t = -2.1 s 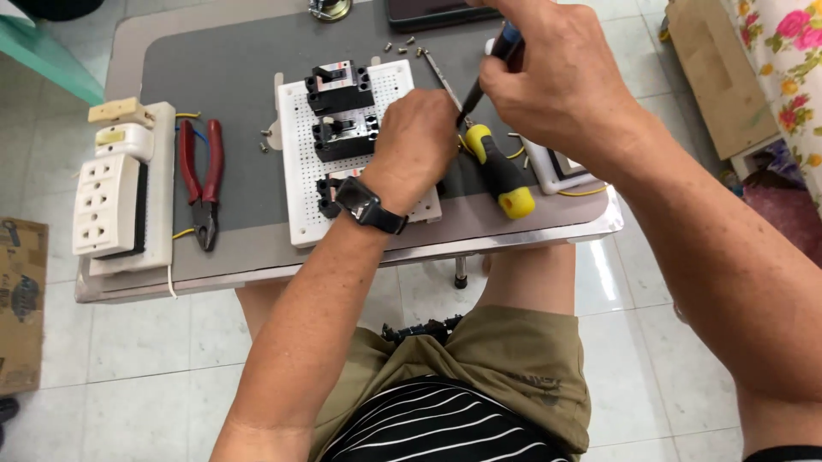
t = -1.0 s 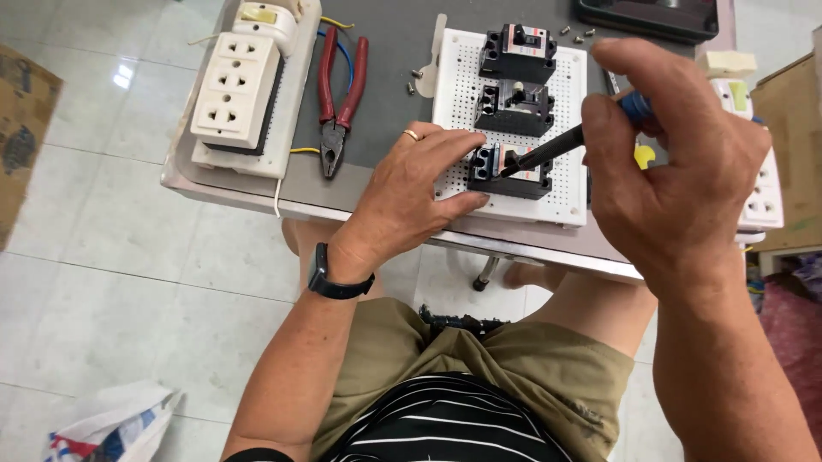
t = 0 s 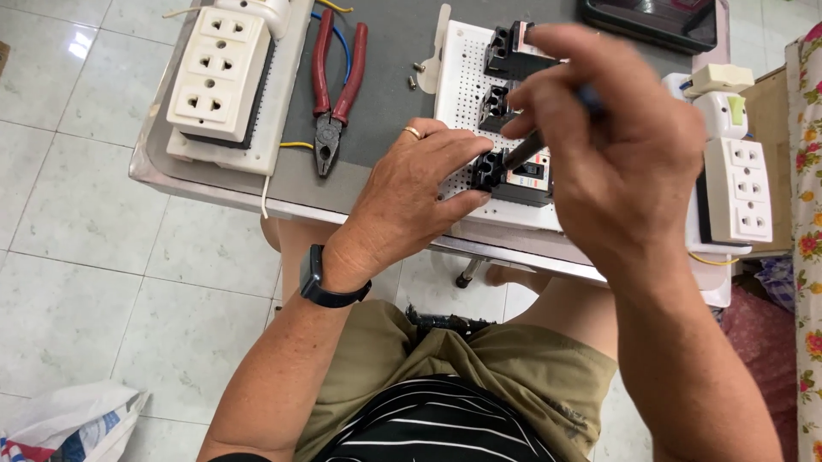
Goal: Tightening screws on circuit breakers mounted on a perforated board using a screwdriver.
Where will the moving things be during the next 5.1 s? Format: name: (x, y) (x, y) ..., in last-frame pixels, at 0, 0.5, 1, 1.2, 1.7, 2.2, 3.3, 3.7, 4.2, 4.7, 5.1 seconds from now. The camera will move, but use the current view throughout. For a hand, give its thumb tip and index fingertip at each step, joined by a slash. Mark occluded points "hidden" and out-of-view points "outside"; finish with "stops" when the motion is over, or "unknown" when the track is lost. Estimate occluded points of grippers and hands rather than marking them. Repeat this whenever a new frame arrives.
black screwdriver with blue cap: (546, 132) (550, 114) (537, 115) (533, 115) (521, 117) (525, 136) (522, 137) (526, 138) (517, 139) (516, 139) (521, 133)
left hand: (484, 193)/(488, 146) (482, 192)/(488, 147) (509, 206)/(500, 150) (495, 197)/(490, 152) (486, 195)/(483, 149) stops
right hand: (549, 80)/(536, 40) (531, 68)/(514, 49) (524, 70)/(522, 137) (576, 70)/(536, 69) (488, 45)/(495, 50) (497, 93)/(545, 118) (506, 82)/(503, 93) (514, 91)/(509, 97) (525, 119)/(486, 77) (528, 118)/(486, 84) (538, 123)/(499, 82)

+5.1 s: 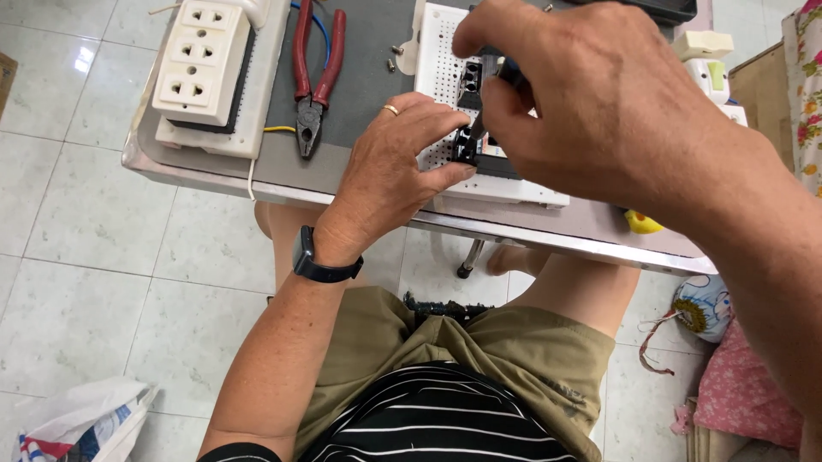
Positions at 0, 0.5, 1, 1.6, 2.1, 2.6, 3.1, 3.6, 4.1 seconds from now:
black screwdriver with blue cap: (496, 95) (491, 102) (494, 104) (483, 106) (494, 98) (496, 93) stops
right hand: (511, 82)/(472, 46) (500, 87)/(459, 53) (492, 87)/(463, 60) (484, 89)/(447, 63) (506, 88)/(464, 53) (494, 77)/(473, 47) (488, 47)/(491, 57) (500, 78)/(474, 66) (511, 93)/(482, 62)

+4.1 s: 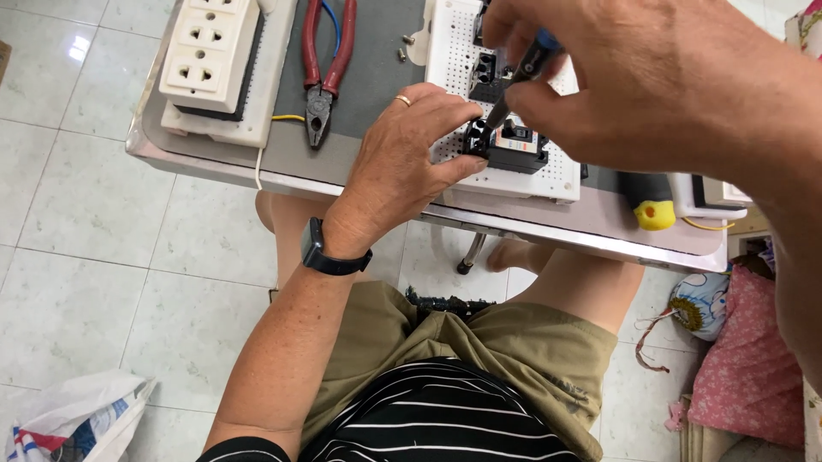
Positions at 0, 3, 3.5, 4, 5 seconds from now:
right hand: (532, 80)/(502, 48) (528, 59)/(513, 47) unknown

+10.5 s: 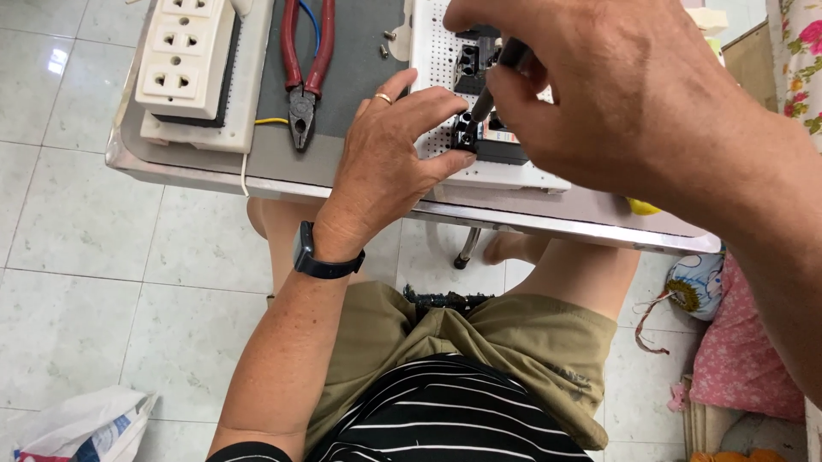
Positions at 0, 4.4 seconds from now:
right hand: (515, 65)/(464, 24) (512, 81)/(461, 47)

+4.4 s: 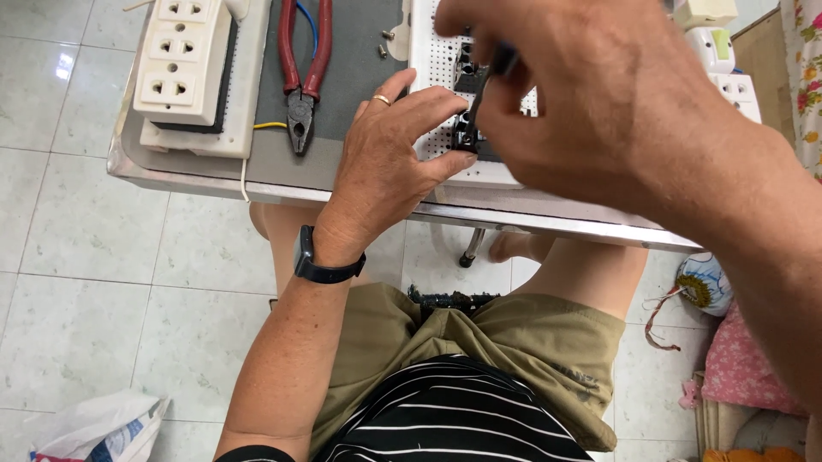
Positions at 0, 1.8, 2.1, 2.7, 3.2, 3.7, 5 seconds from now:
black screwdriver with blue cap: (491, 87) (696, 46) (731, 59) (750, 194) (644, 349) (654, 374) (627, 313)
small metal screw: hidden (621, 101) (607, 107) hidden hidden (692, 437) hidden
left hand: (467, 159)/(464, 108) (603, 136)/(604, 105) (589, 104)/(580, 123) (693, 100)/(670, 103) (498, 194)/(468, 97) (494, 174)/(479, 113) (456, 138)/(463, 104)
right hand: (506, 82)/(452, 49) (723, 2)/(739, 41) (751, 43)/outside (774, 226)/(746, 215) (615, 324)/(607, 299) (634, 335)/(608, 322) (624, 301)/(596, 305)

